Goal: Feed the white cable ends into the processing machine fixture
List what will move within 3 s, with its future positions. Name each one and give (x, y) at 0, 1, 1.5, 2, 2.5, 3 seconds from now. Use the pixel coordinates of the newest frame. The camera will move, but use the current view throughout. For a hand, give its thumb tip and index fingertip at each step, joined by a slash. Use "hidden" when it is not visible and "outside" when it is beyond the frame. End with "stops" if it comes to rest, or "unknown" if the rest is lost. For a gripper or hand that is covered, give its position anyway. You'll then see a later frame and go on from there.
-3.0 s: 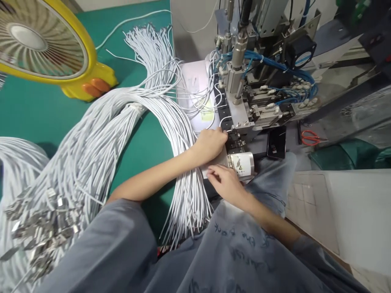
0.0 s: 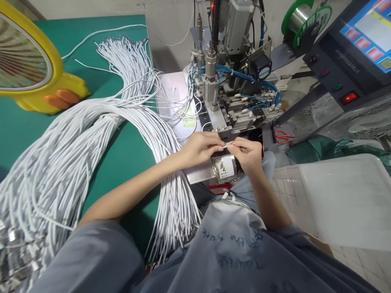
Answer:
left hand: (224, 147)/(226, 150) (219, 147)/(217, 150) (220, 148)/(222, 146) (217, 148)/(223, 145) (214, 150)/(222, 145) (208, 152)/(206, 156)

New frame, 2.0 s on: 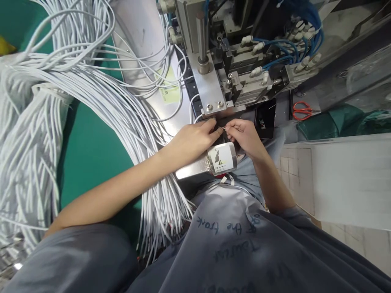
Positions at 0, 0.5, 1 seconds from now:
white cable: (222, 129) (220, 130) (215, 133)
left hand: (211, 135)/(219, 129) (207, 138)/(218, 130) (198, 142)/(197, 145)

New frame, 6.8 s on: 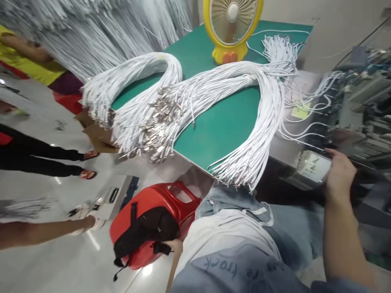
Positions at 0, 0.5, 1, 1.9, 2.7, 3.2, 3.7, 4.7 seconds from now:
white cable: (302, 142) (302, 142) (302, 142) (318, 125) (315, 121) stops
white cable: hidden hidden hidden hidden (264, 152) (275, 147) (310, 150) (361, 134)
right hand: (336, 156)/(323, 151) (341, 147)/(327, 147) (333, 142)/(327, 149) (290, 153)/(286, 160) (267, 151)/(263, 151) (283, 143)/(276, 146) (315, 154)/(299, 156) (371, 134)/(358, 129)

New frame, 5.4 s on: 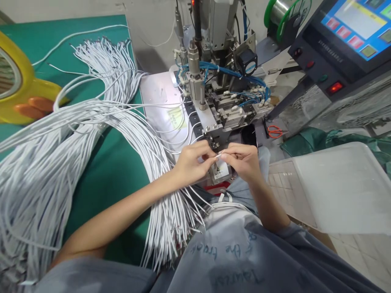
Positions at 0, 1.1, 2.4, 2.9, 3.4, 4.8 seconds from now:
white cable: (218, 156) (217, 145) (216, 146) (211, 147) (212, 147) (197, 140)
left hand: (218, 157)/(214, 161) (210, 151)/(211, 152) (206, 151)/(214, 145) (199, 155)/(200, 157) (199, 156)/(199, 158) (224, 162)/(226, 165)
right hand: (220, 155)/(218, 159) (224, 144)/(220, 145) (218, 142)/(220, 147) (220, 141)/(221, 148) (218, 141)/(221, 148) (228, 158)/(223, 158)

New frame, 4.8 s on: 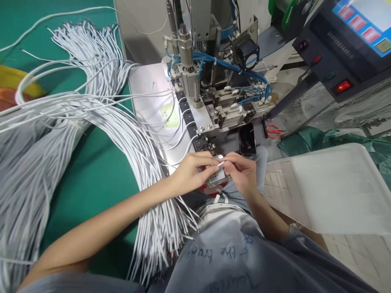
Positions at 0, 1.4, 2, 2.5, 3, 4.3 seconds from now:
white cable: (220, 164) (216, 158) (213, 147) (212, 146) (211, 146) (191, 140)
left hand: (219, 168)/(222, 171) (214, 163)/(218, 164) (202, 152)/(211, 147) (200, 151)/(212, 146) (201, 153)/(210, 148) (221, 167)/(225, 164)
right hand: (224, 163)/(219, 163) (220, 155)/(220, 162) (216, 144)/(215, 148) (216, 145)/(215, 148) (214, 145)/(217, 150) (222, 168)/(225, 167)

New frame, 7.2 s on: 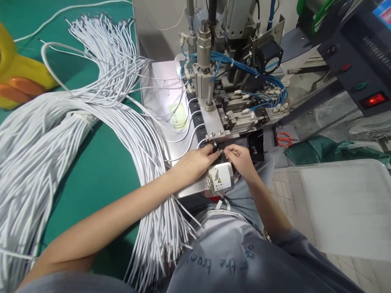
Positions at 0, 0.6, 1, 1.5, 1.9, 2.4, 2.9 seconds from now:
white cable: (221, 152) (220, 152) (219, 153) (215, 154) (206, 142) (206, 143) (199, 150)
white cable: hidden hidden hidden hidden hidden (181, 205) (171, 176)
left hand: (209, 160)/(216, 154) (208, 159)/(216, 152) (206, 160)/(209, 157) (200, 162)/(201, 164) (195, 151)/(199, 148) (197, 151)/(198, 152) unknown
right hand: (224, 150)/(224, 153) (224, 149)/(223, 151) (222, 149)/(225, 155) (222, 148)/(225, 155) (211, 192)/(208, 195) (184, 204)/(179, 202) (171, 179)/(168, 166)

